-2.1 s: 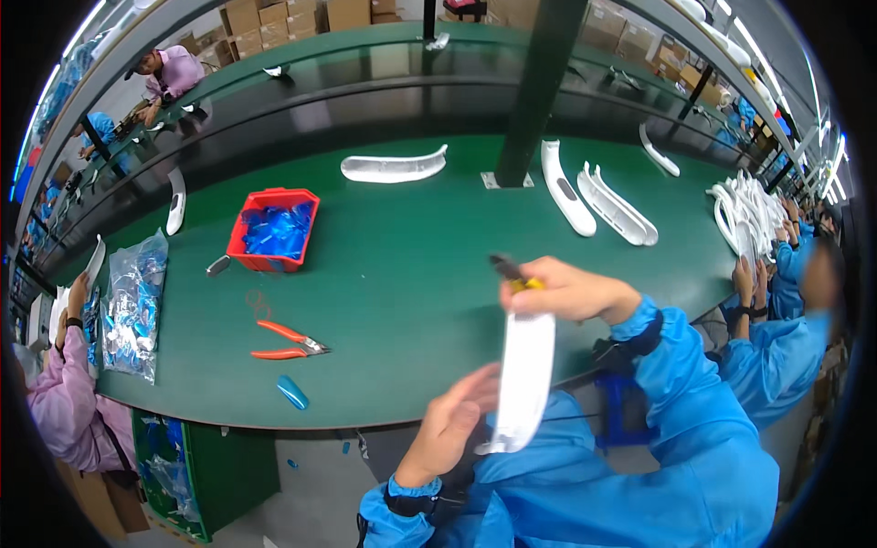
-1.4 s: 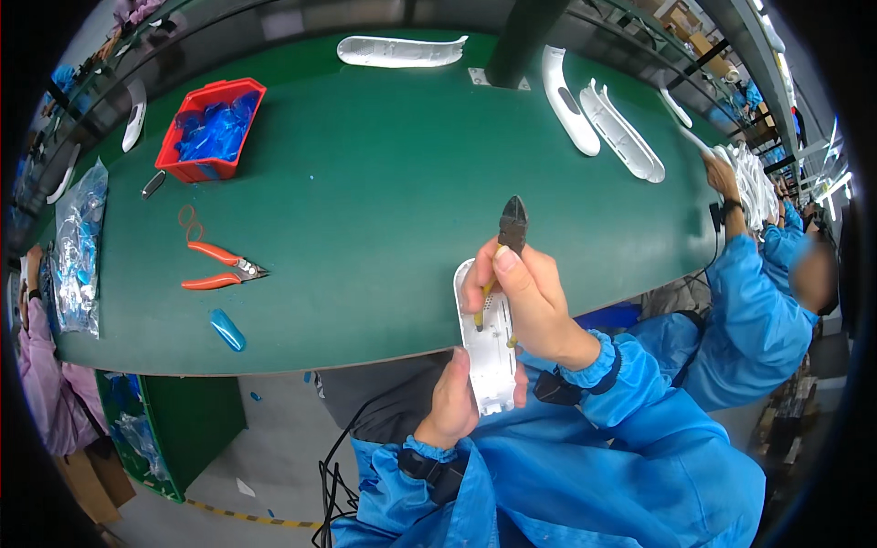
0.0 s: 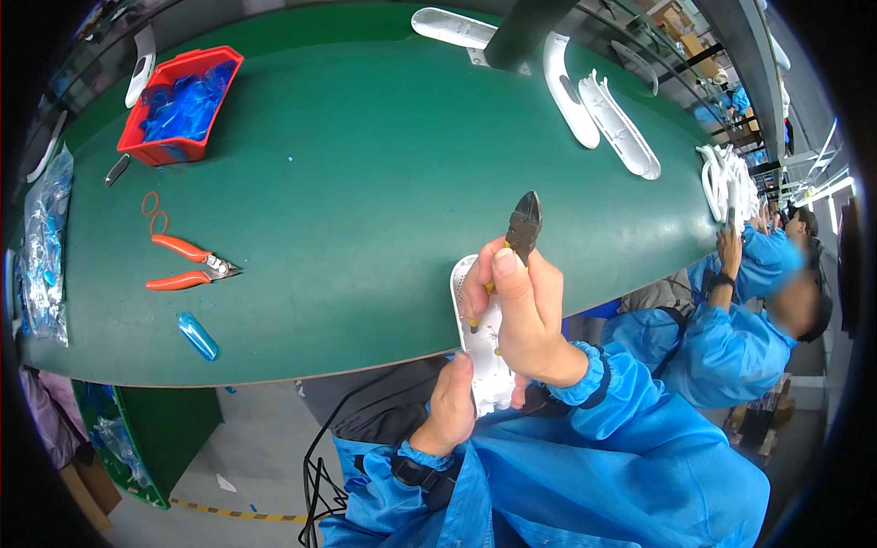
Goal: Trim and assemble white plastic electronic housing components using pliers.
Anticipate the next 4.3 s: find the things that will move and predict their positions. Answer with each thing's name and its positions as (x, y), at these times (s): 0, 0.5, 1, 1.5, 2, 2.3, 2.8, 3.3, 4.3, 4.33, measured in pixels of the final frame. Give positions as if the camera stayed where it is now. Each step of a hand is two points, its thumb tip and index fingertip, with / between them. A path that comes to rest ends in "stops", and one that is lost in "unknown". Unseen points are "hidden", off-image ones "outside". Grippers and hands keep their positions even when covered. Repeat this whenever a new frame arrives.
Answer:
yellow-handled cutting pliers: (519, 244) (542, 230) (535, 235) (534, 230) (530, 230) (534, 234) (549, 205) (533, 248) (525, 275) (526, 277)
white plastic housing shell: (482, 337) (486, 334) (485, 334) (488, 334) (488, 334) (489, 334) (468, 301) (468, 293) stops
left hand: (454, 351)/(514, 363) (455, 347)/(515, 355) (457, 350)/(517, 356) (460, 353)/(519, 362) (463, 355)/(519, 364) (465, 356)/(519, 360) (486, 367)/(487, 355) stops
right hand: (501, 255)/(483, 276) (526, 232)/(502, 263) (521, 240)/(505, 270) (522, 236)/(507, 268) (513, 239)/(501, 271) (515, 243)/(501, 266) (534, 212)/(510, 248) (518, 257)/(496, 286) (500, 281)/(483, 302) (499, 285)/(481, 303)

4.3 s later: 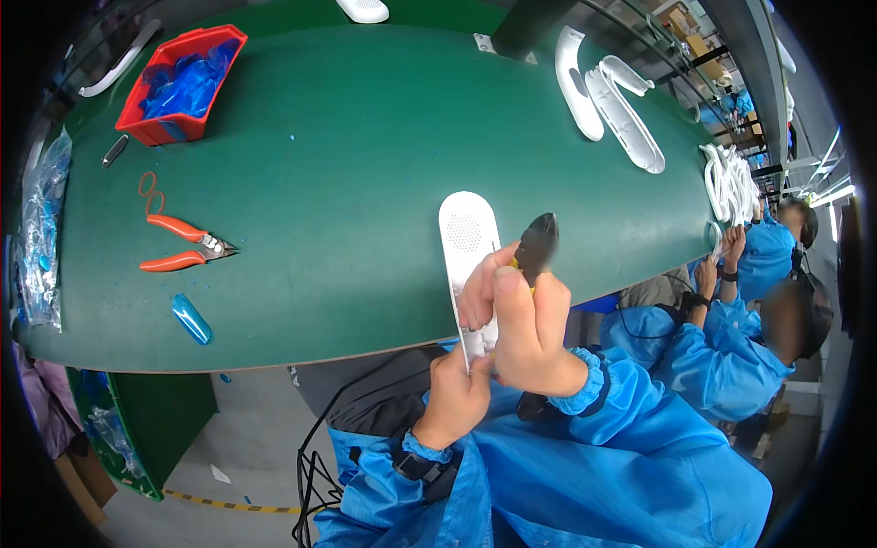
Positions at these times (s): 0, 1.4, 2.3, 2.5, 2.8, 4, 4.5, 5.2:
yellow-handled cutting pliers: (532, 260) (550, 241) (542, 237) (544, 238) (547, 238) (546, 272) (553, 252) (552, 262)
right hand: (504, 267)/(485, 287) (533, 249)/(513, 276) (524, 245)/(509, 275) unknown

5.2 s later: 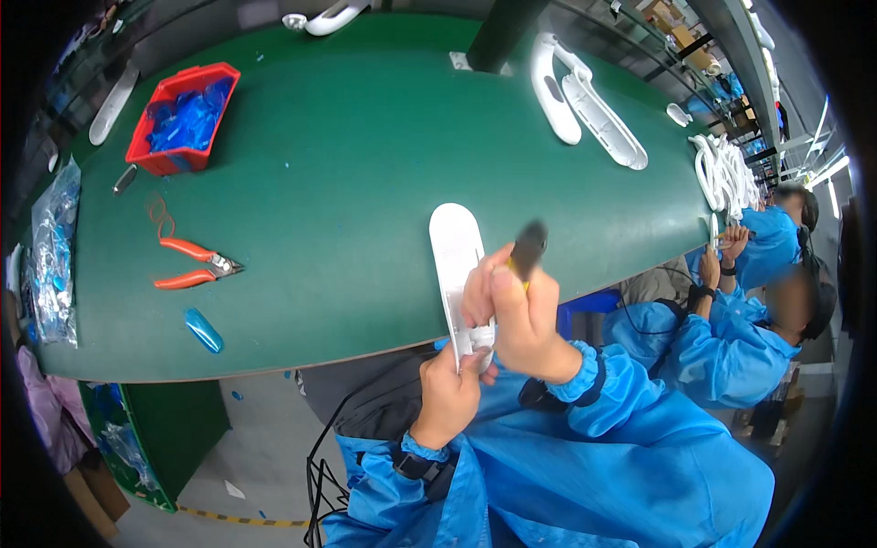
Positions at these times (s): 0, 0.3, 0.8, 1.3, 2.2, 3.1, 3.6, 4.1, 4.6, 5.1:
yellow-handled cutting pliers: (523, 263) (529, 259) (343, 54) (335, 0) outside (572, 188) (511, 240) (506, 236) (522, 234) (527, 228)
white plastic housing shell: (462, 285) (423, 285) (307, 56) (295, 28) (422, 0) stops
white plastic housing shell: (333, 16) (333, 16) (333, 16) (333, 16) hidden (480, 322) stops
left hand: (477, 349)/(484, 344) (459, 352)/(473, 343) (347, 291)/(329, 259) (351, 293)/(347, 273) (342, 269)/(337, 255) (435, 337)/(491, 324) (446, 332)/(509, 330) (443, 333)/(513, 339) (447, 336)/(513, 336) (450, 337)/(513, 335)
right hand: (494, 273)/(485, 287) (493, 286)/(495, 276) (354, 72)/(367, 61) (334, 22)/(344, 8) outside (567, 186)/(542, 213) (494, 249)/(483, 267) (490, 245)/(482, 272) (500, 241)/(490, 267) (509, 230)/(500, 261)

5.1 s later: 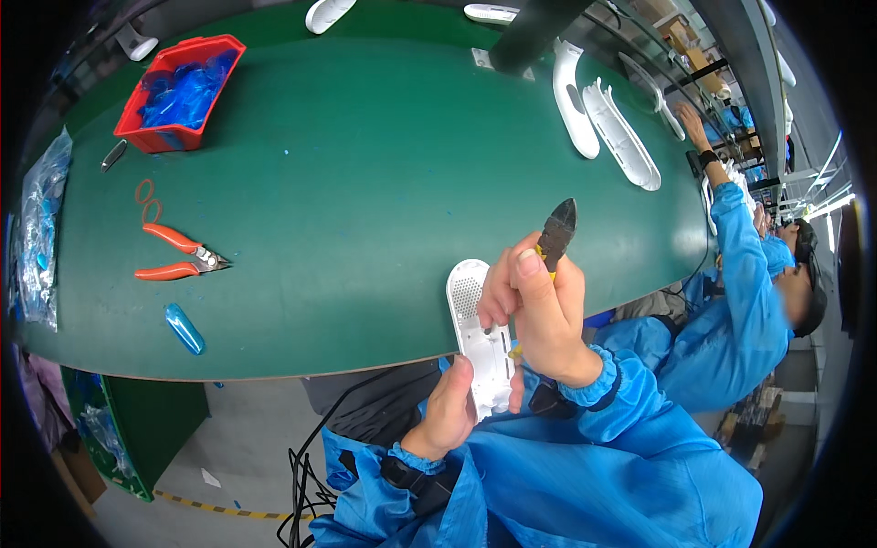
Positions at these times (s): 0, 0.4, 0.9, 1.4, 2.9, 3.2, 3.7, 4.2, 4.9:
yellow-handled cutting pliers: (551, 248) (551, 245) (552, 242) (565, 245) (551, 282) (553, 282) (553, 273) (555, 266) (560, 263)
white plastic housing shell: (481, 340) (486, 343) (480, 333) (468, 297) (472, 299) (469, 293) (470, 297) (477, 300) (478, 301)
left hand: (452, 353)/(515, 353) (458, 357)/(520, 367) (485, 386)/(511, 368) (486, 365)/(490, 353) (484, 368)/(481, 343) (490, 363)/(485, 345) (488, 362)/(491, 353) stops
right hand: (532, 250)/(517, 280) (532, 249)/(517, 279) (529, 248)/(513, 265) (545, 245)/(526, 277) (524, 284)/(507, 298) (529, 285)/(512, 303) (527, 284)/(516, 301) (531, 271)/(517, 292) (540, 265)/(524, 293)

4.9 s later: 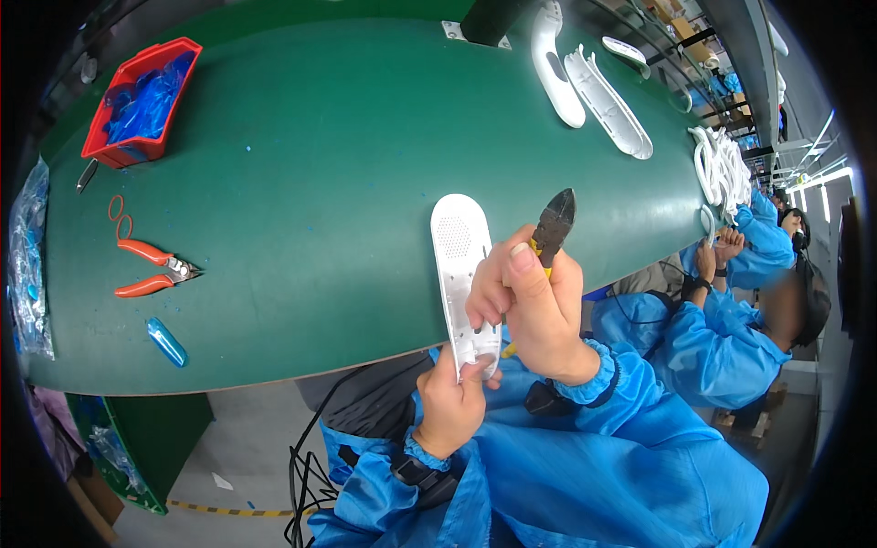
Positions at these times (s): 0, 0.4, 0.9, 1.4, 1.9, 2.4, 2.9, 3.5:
yellow-handled cutting pliers: (545, 242) (548, 248) (555, 252) (559, 264) (537, 274) (551, 269) (543, 146) outside
white plastic housing shell: (466, 284) (465, 284) (464, 284) (464, 286) (461, 283) (525, 277) (478, 167) outside
left hand: (477, 352)/(482, 345) (476, 353)/(481, 348) (477, 354)/(481, 340) (477, 353)/(481, 349) (475, 356)/(477, 340) (510, 384)/(495, 318) (481, 395)/(429, 341) (345, 302)/(337, 273)
right hand: (523, 246)/(509, 277) (523, 256)/(509, 283) (530, 258)/(514, 284) (539, 266)/(522, 294) (510, 285)/(501, 293) (501, 294)/(490, 278) (485, 177)/(484, 167) outside

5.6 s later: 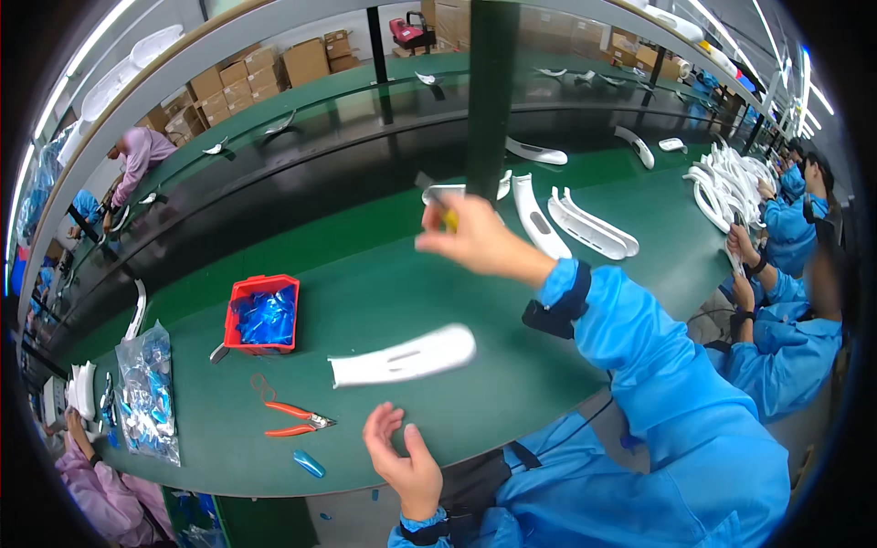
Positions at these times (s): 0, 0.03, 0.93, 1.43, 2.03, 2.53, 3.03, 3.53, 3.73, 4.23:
yellow-handled cutting pliers: (443, 207) (439, 232) (498, 404) (520, 364) (507, 337) (496, 385) (490, 390) (492, 387) (489, 391) (492, 374)
white plastic housing shell: (404, 360) (407, 377) (424, 406) (455, 426) (497, 447) stops
left hand: (412, 436)/(391, 412) (413, 434)/(388, 409) (440, 434)/(437, 424) (460, 452)/(445, 441) (464, 460)/(529, 443) stops
right hand: (422, 241)/(434, 223) (427, 263)/(437, 241) (495, 414)/(488, 392) (502, 394)/(493, 387) (484, 360)/(483, 363) (480, 395)/(483, 409) (476, 399)/(479, 415) (473, 399)/(477, 411) (468, 402)/(472, 413) (475, 376)/(482, 403)

